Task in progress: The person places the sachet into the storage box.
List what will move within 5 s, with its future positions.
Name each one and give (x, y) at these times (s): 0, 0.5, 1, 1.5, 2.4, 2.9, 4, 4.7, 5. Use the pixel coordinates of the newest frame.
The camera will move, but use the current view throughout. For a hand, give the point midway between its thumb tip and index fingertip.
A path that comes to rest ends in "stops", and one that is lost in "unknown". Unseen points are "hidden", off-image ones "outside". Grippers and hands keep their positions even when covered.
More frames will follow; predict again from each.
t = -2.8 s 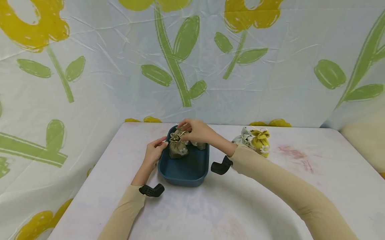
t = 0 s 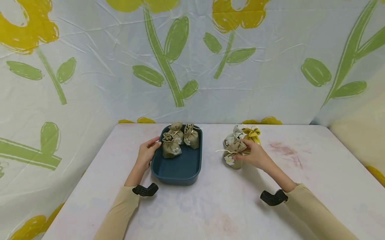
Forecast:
tan drawstring sachet: (233, 157) (232, 157) (233, 157) (233, 156) (217, 146) (202, 141) (189, 145) stops
right hand: (242, 149) (238, 151) (239, 150) (239, 152) (223, 142) (207, 134) (194, 141) (194, 143) (193, 144)

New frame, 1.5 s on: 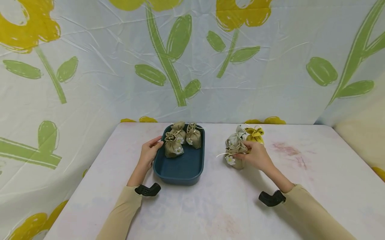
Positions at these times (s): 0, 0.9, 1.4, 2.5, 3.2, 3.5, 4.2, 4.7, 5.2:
tan drawstring sachet: (236, 157) (220, 146) (204, 141) (191, 145) (192, 147) stops
right hand: (242, 152) (226, 142) (210, 135) (197, 141) (197, 143) (196, 144) (200, 141) (213, 141) (240, 132)

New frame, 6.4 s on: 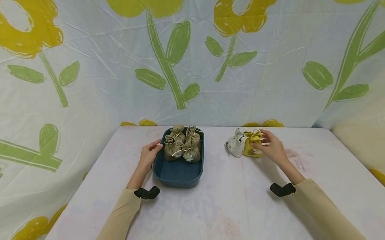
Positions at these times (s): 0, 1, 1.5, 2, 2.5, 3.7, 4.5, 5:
yellow drawstring sachet: (253, 145) (255, 148) (254, 153) (238, 158) (216, 153) (170, 162) (167, 166) (167, 166)
right hand: (262, 137) (269, 143) (269, 148) (253, 151) (230, 146) (181, 154) (175, 160) (174, 161)

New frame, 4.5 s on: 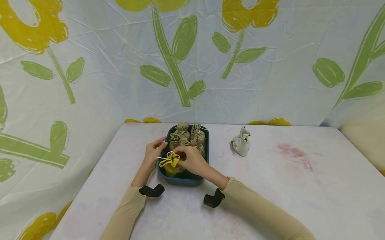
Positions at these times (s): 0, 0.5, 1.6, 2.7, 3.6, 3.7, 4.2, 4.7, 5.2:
light gray drawstring sachet: (241, 143) (241, 143) (241, 143) (241, 143) (246, 146) (246, 146) (245, 147) (241, 147) (231, 150)
right hand: (180, 159) (180, 160) (221, 149) (255, 138) (249, 139) (249, 139) (248, 138) (246, 138) (231, 140)

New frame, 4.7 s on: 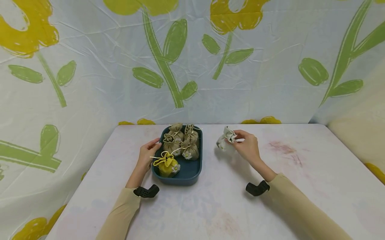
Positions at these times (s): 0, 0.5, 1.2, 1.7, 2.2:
light gray drawstring sachet: (226, 141) (214, 142) (193, 151) (188, 157) (187, 160)
right hand: (237, 136) (223, 138) (200, 146) (195, 150) (196, 155)

